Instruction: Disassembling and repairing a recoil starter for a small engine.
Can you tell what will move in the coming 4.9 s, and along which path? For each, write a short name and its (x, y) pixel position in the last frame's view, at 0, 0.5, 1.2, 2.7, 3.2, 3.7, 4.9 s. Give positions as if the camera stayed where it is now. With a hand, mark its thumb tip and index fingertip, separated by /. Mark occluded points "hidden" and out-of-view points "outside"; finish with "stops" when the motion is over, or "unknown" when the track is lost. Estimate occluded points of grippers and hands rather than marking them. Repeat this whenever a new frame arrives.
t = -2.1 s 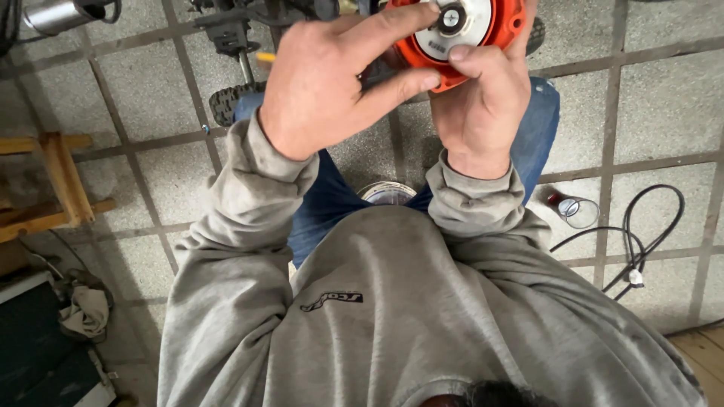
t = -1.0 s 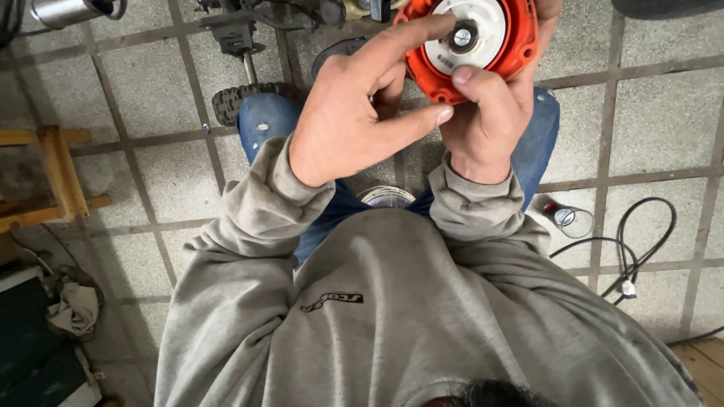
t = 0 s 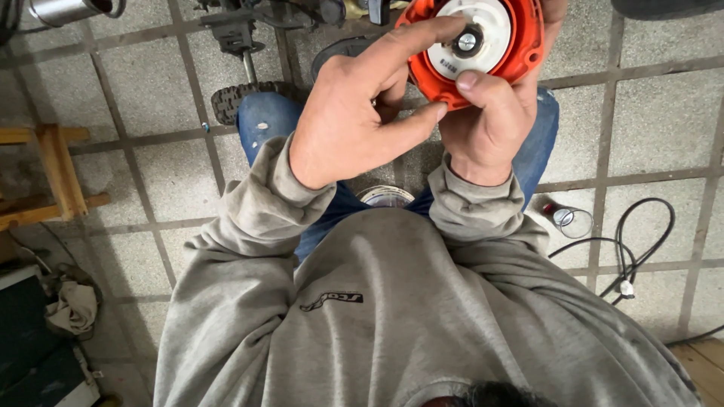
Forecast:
orange recoil starter with white pulley: (468, 41) (472, 41) (474, 54) (524, 56) (487, 65) (487, 57) (478, 66)
yellow-handled screwdriver: hidden hidden (306, 108) hidden (346, 167) (357, 148) (357, 90)
left hand: (434, 112)/(442, 26) (446, 108)/(446, 20) (449, 123)/(456, 48) unknown
right hand: (468, 82)/outside (472, 84)/outside (483, 86)/(500, 6) (532, 68)/(528, 51) (497, 84)/(492, 9) (486, 83)/(497, 19) (461, 79)/(484, 48)

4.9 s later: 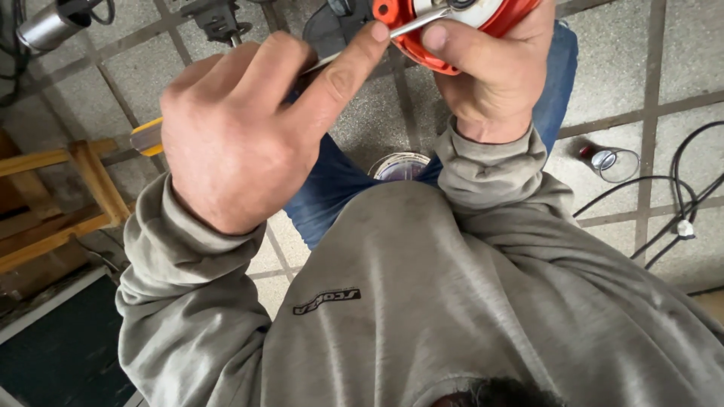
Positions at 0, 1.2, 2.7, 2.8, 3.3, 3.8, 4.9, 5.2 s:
orange recoil starter with white pulley: (458, 9) (466, 5) (453, 11) (452, 12) (455, 7) (451, 7) (446, 1) outside
yellow-handled screwdriver: (300, 75) (301, 85) (302, 87) (301, 88) (309, 83) (306, 85) (306, 92) (304, 92)
left hand: (305, 85)/(373, 33) (304, 93)/(376, 36) (318, 99)/(391, 39) (318, 97)/(393, 36) (319, 100)/(383, 35) (322, 94)/(387, 26) (340, 86)/(382, 22) (338, 93)/(382, 24)
right hand: (440, 30)/outside (434, 40)/outside (419, 55)/outside (419, 54)/outside (428, 44)/outside (426, 43)/outside (425, 37)/outside (428, 37)/outside

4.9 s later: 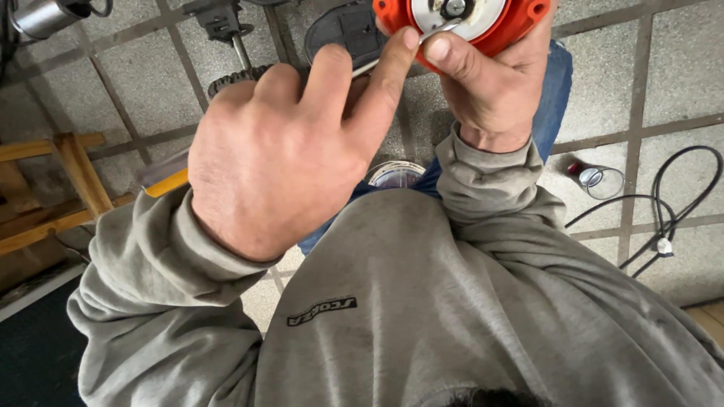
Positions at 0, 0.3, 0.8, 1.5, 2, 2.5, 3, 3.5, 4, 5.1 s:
orange recoil starter with white pulley: (458, 10) (462, 4) (482, 1) (485, 19) (475, 15) (466, 18) (461, 17) (455, 17) (455, 13) (470, 12)
yellow-handled screwdriver: (322, 90) (321, 91) (320, 85) (318, 93) (307, 93) (306, 95) (296, 95) (296, 106) (304, 113) (305, 111)
left hand: (356, 87)/(402, 26) (353, 93)/(402, 28) (342, 92)/(402, 28) (338, 100)/(403, 35) (326, 99)/(400, 35) (320, 96)/(393, 32) (332, 96)/(395, 29) (343, 89)/(388, 34) (353, 87)/(383, 36) (346, 97)/(393, 33)
right hand: (436, 44)/outside (439, 44)/outside (449, 45)/outside (448, 59)/outside (442, 60)/outside (434, 60)/outside (433, 60)/outside (431, 58)/outside (433, 52)/outside (478, 39)/outside

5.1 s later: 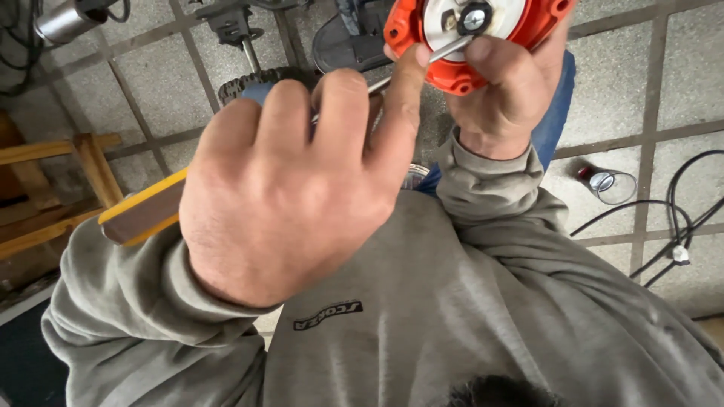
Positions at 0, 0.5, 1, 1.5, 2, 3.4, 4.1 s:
orange recoil starter with white pulley: (477, 19) (468, 29) (472, 24) (479, 24) (476, 18) (491, 46) (494, 44)
yellow-handled screwdriver: (311, 121) (313, 121) (335, 119) (343, 120) (341, 118) (336, 94) (334, 105)
left hand: (351, 107)/(399, 45) (336, 104)/(407, 40) (369, 96)/(423, 47) (373, 107)/(423, 50) (364, 105)/(416, 43) (311, 102)/(378, 13) (330, 109)/(392, 17)
right hand: (485, 46)/outside (460, 57)/outside (453, 61)/outside (450, 40)/(526, 9) (446, 30)/(516, 6) (493, 81)/outside (491, 82)/outside

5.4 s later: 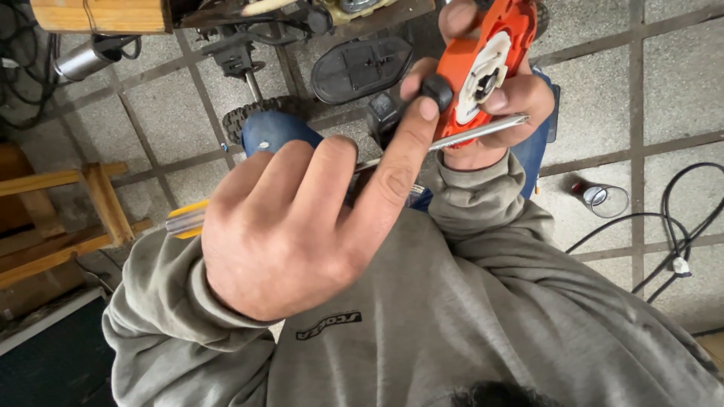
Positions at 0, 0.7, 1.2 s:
orange recoil starter with white pulley: (482, 75) (469, 48) (451, 45)
yellow-handled screwdriver: (353, 170) (328, 122) (345, 130)
left hand: (357, 161)/(426, 94) (334, 120)/(376, 29) (369, 106)/(385, 33)
right hand: (496, 102)/(473, 13) (490, 79)/outside (470, 79)/outside

